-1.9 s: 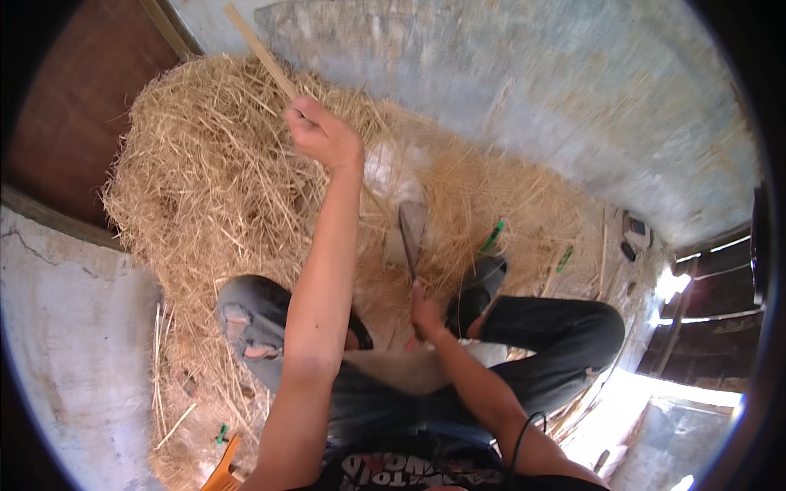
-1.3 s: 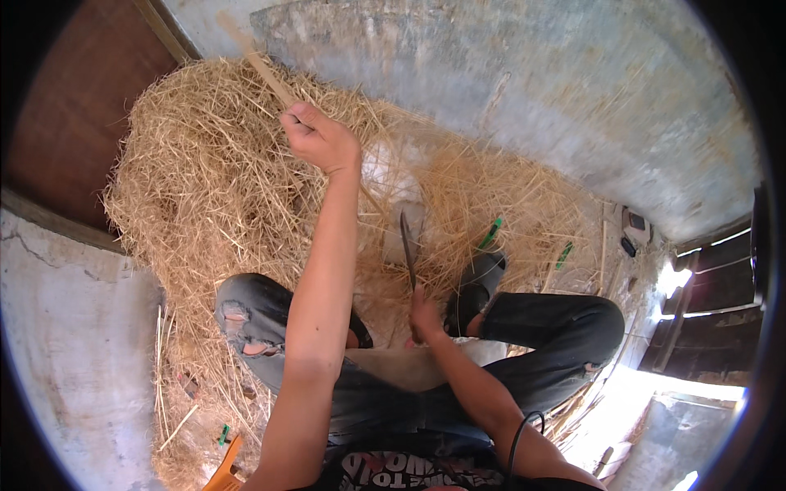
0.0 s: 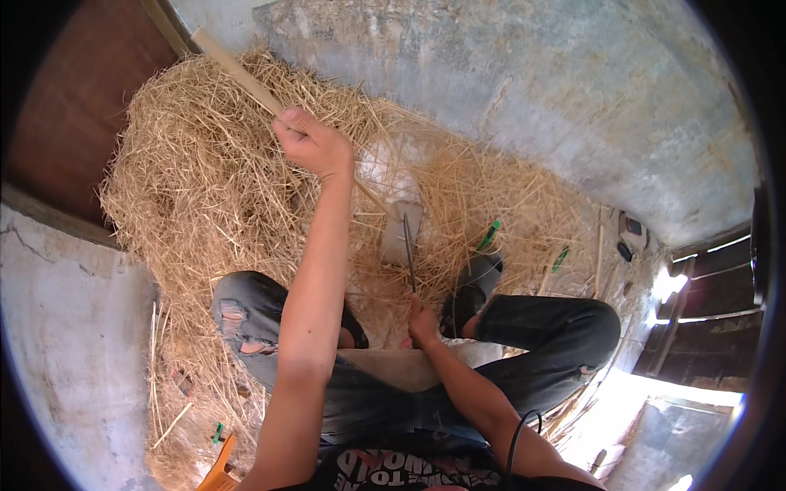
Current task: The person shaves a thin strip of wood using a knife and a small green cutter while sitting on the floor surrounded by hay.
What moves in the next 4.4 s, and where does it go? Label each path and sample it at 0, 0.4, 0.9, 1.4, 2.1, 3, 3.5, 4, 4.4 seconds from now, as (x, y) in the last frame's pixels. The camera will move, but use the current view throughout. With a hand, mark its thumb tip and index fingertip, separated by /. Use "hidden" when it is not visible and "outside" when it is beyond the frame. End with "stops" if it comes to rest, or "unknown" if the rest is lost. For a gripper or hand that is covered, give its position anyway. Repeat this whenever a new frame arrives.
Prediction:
long pale wooden strip: (278, 109) (286, 114) (270, 120) (311, 119) (294, 143) (323, 104) (312, 143) (307, 149) (319, 149)
large knife with wooden handle: (410, 264) (442, 198) (431, 188) (411, 247) (418, 246) (428, 173) (417, 249) (387, 241) (374, 223)
left hand: (285, 108)/(306, 121) (293, 112)/(311, 126) (284, 114)/(305, 125) (323, 116)/(344, 134) (307, 124)/(334, 143) (321, 92)/(345, 100) (212, 68)/(262, 67) (202, 79)/(253, 78) (216, 74)/(269, 80)
right hand: (411, 292)/(412, 313) (427, 254)/(415, 270) (433, 237)/(422, 258) (414, 272)/(411, 296) (428, 270)/(424, 286) (433, 230)/(424, 257) (424, 258)/(414, 277) (397, 256)/(388, 279) (391, 234)/(383, 267)

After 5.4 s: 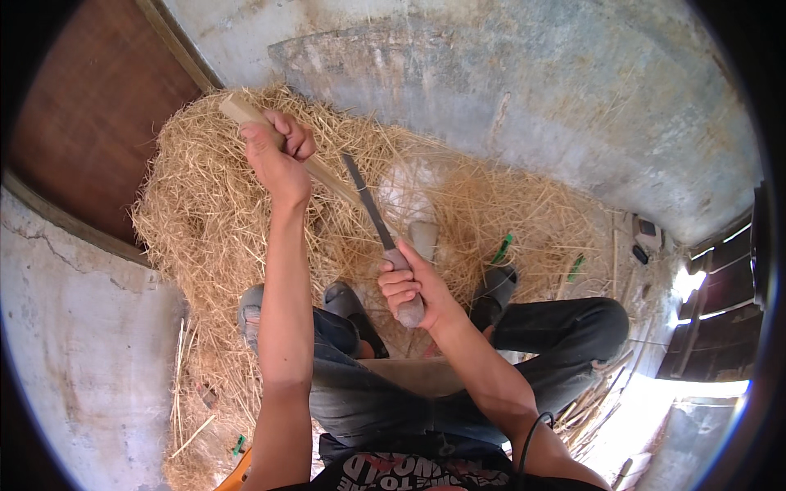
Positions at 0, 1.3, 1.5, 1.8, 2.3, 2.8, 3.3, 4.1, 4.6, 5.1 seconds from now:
long pale wooden strip: (319, 172) (342, 201) (314, 201) (303, 197) (317, 197) (285, 194) (284, 161) (197, 146) (142, 361) (365, 359)
large knife with wooden handle: (384, 234) (571, 111) (658, 154) (598, 214) (551, 241) (543, 242) stops
small green cutter: (502, 249) (502, 249) (502, 249) (502, 249) (502, 249) (502, 238) (514, 230) (717, 252) (567, 412) (411, 430)
left hand: (237, 125)/(282, 129) (268, 155)/(320, 156) (228, 164)/(277, 160) (211, 169)/(257, 164) (204, 184)/(248, 175) (185, 188)/(218, 171) (303, 154)/(294, 146) (207, 162)/(207, 131) (131, 356)/(146, 322) (368, 376)/(376, 347)
right hand: (405, 238)/(396, 265) (478, 143)/(507, 157) (589, 148)/(603, 165) (576, 226)/(583, 230) (510, 247)/(519, 244) (494, 251)/(508, 250) (510, 234)/(519, 238) (674, 188)/(670, 160) (591, 381)/(577, 377) (418, 367)/(442, 359)

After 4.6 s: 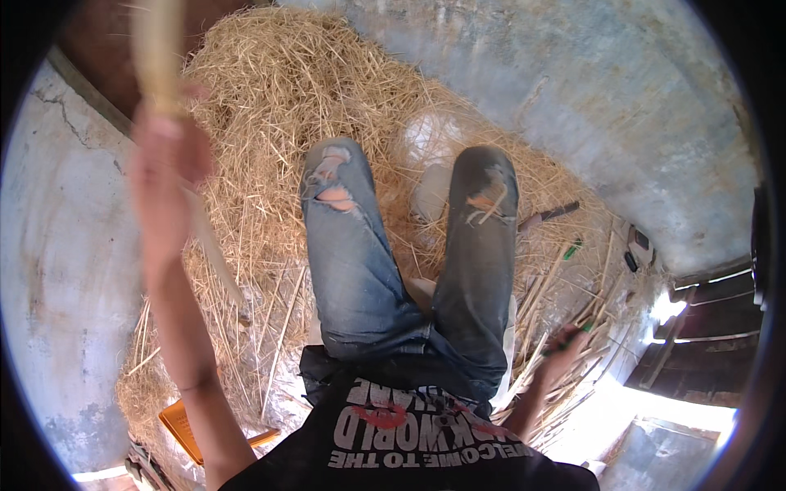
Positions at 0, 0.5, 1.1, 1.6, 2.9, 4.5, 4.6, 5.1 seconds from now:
long pale wooden strip: (171, 141) (391, 237) (384, 188) (382, 167) (388, 169) (393, 172) (395, 184) (402, 171)
small green cutter: (574, 335) (479, 244) (419, 155) (444, 63) (474, 55) (459, 86) (486, 85) (543, 78)
left hand: (166, 122)/(199, 101) (393, 253)/(402, 230) (390, 206)/(396, 192) (383, 180)/(393, 169) (388, 177)/(398, 171) (390, 184)/(401, 181) (392, 196)/(403, 193) (386, 198)/(400, 191)
right hand: (585, 329)/(570, 325) (453, 241)/(470, 245) (412, 172)/(431, 167) (438, 77)/(455, 79) (466, 75)/(466, 62) (448, 108)/(466, 132) (475, 100)/(493, 122) (544, 94)/(544, 113)

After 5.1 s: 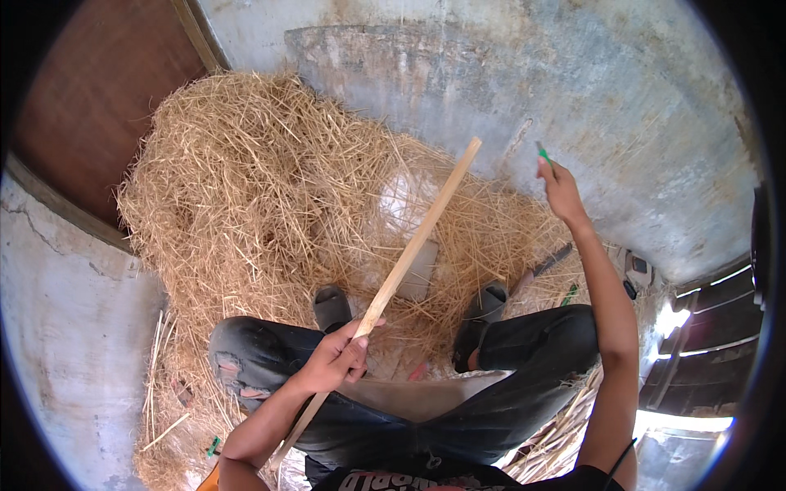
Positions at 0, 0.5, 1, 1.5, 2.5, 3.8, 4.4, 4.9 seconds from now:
long pale wooden strip: (381, 302) (388, 316) (393, 314) (382, 294) (390, 348) (374, 324) (391, 280) (379, 285)
small green cutter: (544, 156) (506, 176) (483, 215) (411, 286) (591, 171) (545, 159) (432, 252) (416, 248)
left hand: (365, 340)/(381, 323) (371, 355)/(387, 336) (376, 352)/(383, 317) (383, 311)/(388, 281) (367, 377)/(378, 348) (358, 360)/(369, 329) (394, 298)/(399, 265) (384, 296)/(386, 264)
right hand: (542, 163)/(541, 181) (496, 174)/(504, 199) (478, 215)/(491, 233) (403, 298)/(428, 296) (573, 163)/(577, 187) (542, 164)/(551, 195) (423, 261)/(443, 267) (409, 251)/(433, 256)

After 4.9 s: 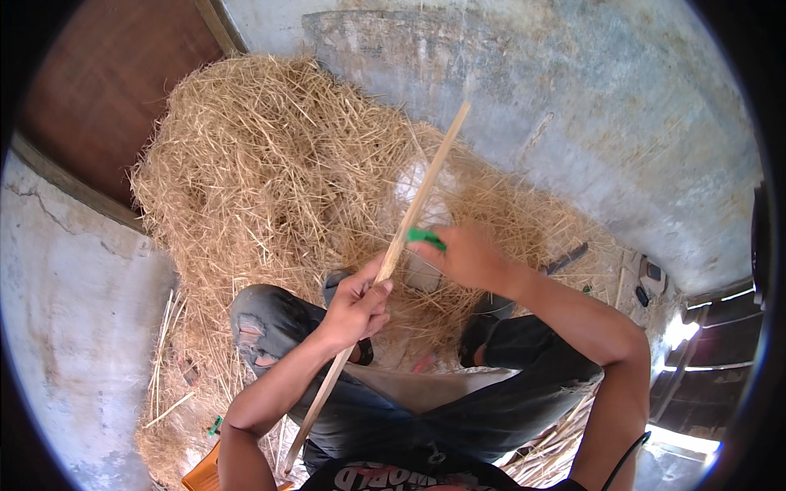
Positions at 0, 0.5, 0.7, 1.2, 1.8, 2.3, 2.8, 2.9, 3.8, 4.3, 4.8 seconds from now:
long pale wooden strip: (384, 274) (381, 295) (394, 280) (389, 276) (390, 300) (394, 281) (387, 312) (412, 311) (382, 283) (391, 295) (386, 280)
small green cutter: (425, 238) (588, 166) (536, 160) (422, 261) (593, 173) (424, 266) (490, 177) (486, 181) (415, 259) (561, 157) (408, 284)
left hand: (389, 286)/(393, 253) (377, 327)/(384, 289) (386, 308)/(395, 272) (391, 289)/(398, 255) (376, 333)/(391, 302) (396, 296)/(401, 264) (389, 331)/(394, 296) (389, 347)/(397, 309) (388, 301)/(388, 264) (385, 329)/(390, 292) (384, 301)/(393, 269)
right hand: (417, 241)/(442, 247) (581, 158)/(583, 187) (531, 167)/(535, 191) (412, 274)/(431, 270) (582, 163)/(584, 194) (416, 276)/(439, 279) (490, 178)/(497, 201) (528, 165)/(534, 192) (411, 262)/(435, 262) (556, 157)/(562, 190) (402, 293)/(425, 289)

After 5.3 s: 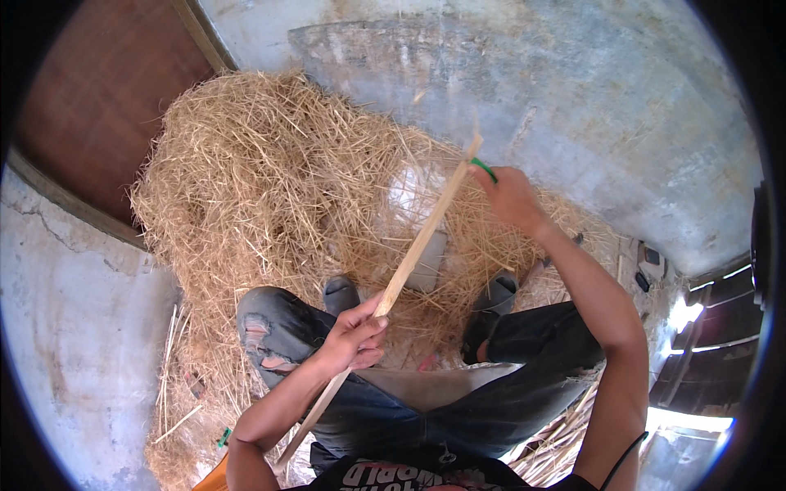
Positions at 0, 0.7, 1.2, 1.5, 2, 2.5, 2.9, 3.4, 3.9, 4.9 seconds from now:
long pale wooden strip: (387, 302) (378, 291) (378, 302) (402, 316) (384, 285) (377, 310) (391, 295) (384, 280) (382, 309) (379, 283)
small green cutter: (484, 169) (462, 200) (439, 220) (559, 151) (418, 259) (430, 206) (528, 155) (406, 287) (467, 170) (405, 273)
left hand: (388, 321)/(396, 288) (378, 313)/(380, 275) (382, 319)/(385, 283) (375, 346)/(382, 309) (386, 306)/(389, 277) (386, 320)/(380, 294) (382, 335)/(374, 307) (386, 310)/(379, 278) (380, 341)/(370, 312) (385, 301)/(393, 278)
right hand: (473, 172)/(489, 194) (458, 211)/(480, 231) (432, 228)/(448, 237) (547, 150)/(555, 180) (411, 266)/(437, 274) (435, 215)/(449, 216) (523, 164)/(529, 187) (400, 300)/(422, 294) (455, 176)/(473, 200) (399, 287)/(422, 280)

